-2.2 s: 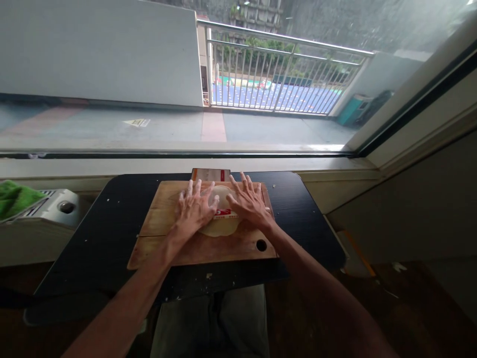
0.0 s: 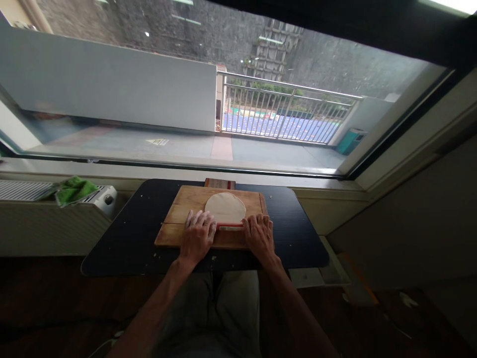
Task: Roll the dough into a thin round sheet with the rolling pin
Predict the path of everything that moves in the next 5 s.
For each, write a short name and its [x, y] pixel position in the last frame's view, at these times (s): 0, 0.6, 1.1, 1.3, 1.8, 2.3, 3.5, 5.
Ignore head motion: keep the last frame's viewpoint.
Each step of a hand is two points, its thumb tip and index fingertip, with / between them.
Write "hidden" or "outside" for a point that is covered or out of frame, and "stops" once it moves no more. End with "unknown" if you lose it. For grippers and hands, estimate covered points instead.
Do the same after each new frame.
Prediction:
wooden rolling pin with red label: [230, 227] [227, 215] [227, 223] [226, 217] [228, 223] [227, 215] [228, 228] [225, 221]
left hand: [214, 221]/[215, 218] [220, 204]/[214, 209] [215, 213]/[211, 220] [217, 203]/[211, 209] [217, 210]/[212, 215] [219, 200]/[214, 205] [216, 206]/[207, 202] [214, 209]/[210, 214]
right hand: [245, 219]/[247, 222] [242, 205]/[243, 211] [241, 212]/[243, 219] [240, 203]/[242, 211] [240, 211]/[242, 218] [239, 201]/[240, 208] [234, 233]/[232, 226] [237, 209]/[238, 215]

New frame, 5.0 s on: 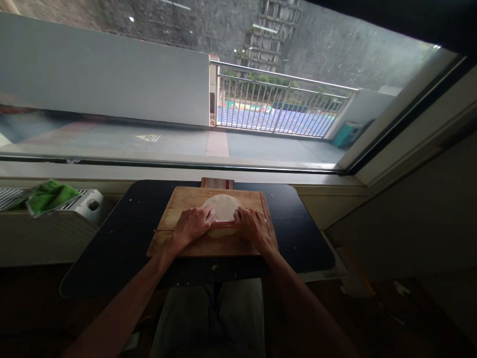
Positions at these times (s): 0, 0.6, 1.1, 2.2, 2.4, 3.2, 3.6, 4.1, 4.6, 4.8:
left hand: [211, 212]/[208, 217] [210, 209]/[207, 217] [212, 221]/[208, 230] [215, 213]/[212, 222] [217, 223]/[212, 232] [211, 231]/[217, 235] [212, 233]/[220, 232] [206, 235]/[215, 232] [207, 232]/[210, 233] [207, 232]/[210, 234]
right hand: [237, 211]/[238, 218] [235, 206]/[237, 213] [234, 220]/[236, 227] [233, 210]/[234, 216] [234, 207]/[235, 212] [234, 205]/[234, 211] [234, 205]/[235, 210] [233, 205]/[234, 211] [223, 227]/[222, 229] [222, 232]/[222, 238]

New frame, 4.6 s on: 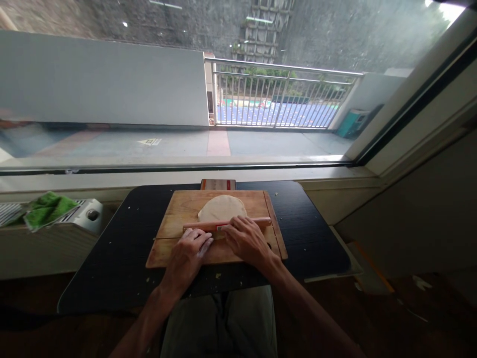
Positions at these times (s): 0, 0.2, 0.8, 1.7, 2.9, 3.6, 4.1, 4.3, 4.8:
wooden rolling pin with red label: [227, 225] [228, 225] [227, 225] [227, 225] [229, 238] [230, 229] stops
left hand: [209, 237]/[213, 238] [210, 237]/[213, 239] [214, 235]/[217, 239] [212, 235]/[215, 236] [207, 225]/[208, 208] [209, 211]/[209, 194] [207, 218]/[206, 202] [208, 212]/[207, 197] [207, 219]/[204, 204]
right hand: [226, 231]/[225, 233] [225, 236]/[226, 243] [224, 234]/[226, 239] [223, 233]/[223, 238] [249, 221]/[247, 204] [246, 205]/[247, 192] [247, 213]/[247, 197] [246, 206]/[247, 192] [243, 208]/[243, 192]

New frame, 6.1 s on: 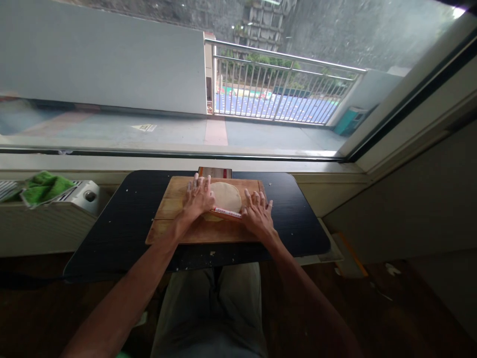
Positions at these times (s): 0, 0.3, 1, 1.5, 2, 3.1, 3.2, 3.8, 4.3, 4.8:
wooden rolling pin with red label: [226, 213] [226, 216] [228, 211] [226, 221] [227, 213] [226, 219] [225, 222] [227, 212] [223, 206] [224, 203]
left hand: [210, 191]/[209, 175] [211, 193]/[207, 178] [212, 188]/[208, 176] [207, 204]/[203, 185] [209, 193]/[205, 178] [210, 202]/[206, 188] [209, 205]/[206, 191] [210, 192]/[206, 181] [207, 176]/[205, 171] [207, 167]/[206, 165]
right hand: [246, 207]/[246, 189] [246, 214]/[247, 193] [249, 196]/[249, 182] [245, 209]/[245, 192] [246, 196]/[247, 182] [239, 196]/[242, 184] [239, 201]/[242, 187] [240, 185]/[243, 176] [237, 172]/[239, 169] [239, 164]/[239, 163]

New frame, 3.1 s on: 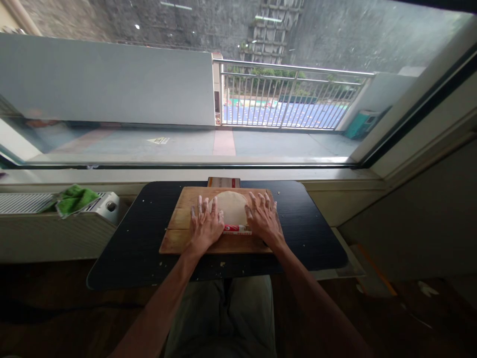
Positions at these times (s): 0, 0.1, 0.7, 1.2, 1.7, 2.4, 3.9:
wooden rolling pin with red label: [235, 229] [234, 232] [236, 222] [232, 216] [232, 212] [231, 208] [229, 208]
left hand: [219, 211]/[215, 198] [218, 215]/[215, 201] [219, 202]/[215, 191] [216, 186]/[214, 181] [216, 177]/[215, 175] [214, 172]/[216, 172] [204, 194]/[210, 188]
right hand: [248, 206]/[250, 193] [247, 211]/[250, 197] [248, 195]/[251, 186] [245, 182]/[247, 178] [246, 173]/[247, 173] [243, 169]/[242, 168] [247, 196]/[246, 184]

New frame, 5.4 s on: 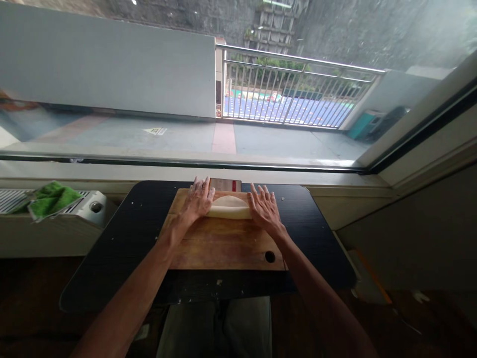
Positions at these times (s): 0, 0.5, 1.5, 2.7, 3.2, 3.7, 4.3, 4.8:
wooden rolling pin with red label: [230, 212] [229, 224] [229, 202] [229, 242] [230, 222] [229, 209] [229, 200] [230, 203]
round sheet of dough: [229, 208] [228, 215] [228, 202] [229, 222] stops
left hand: [210, 194]/[214, 185] [209, 210]/[208, 193] [213, 175]/[213, 166] [211, 248]/[207, 223] [215, 208]/[212, 192] [214, 190]/[214, 178] [214, 168]/[212, 165] [221, 182]/[219, 173]
right hand: [248, 194]/[251, 183] [249, 217]/[251, 200] [250, 175]/[249, 166] [248, 254]/[254, 229] [247, 217]/[250, 201] [243, 189]/[246, 178] [246, 171]/[246, 170] [242, 183]/[246, 175]

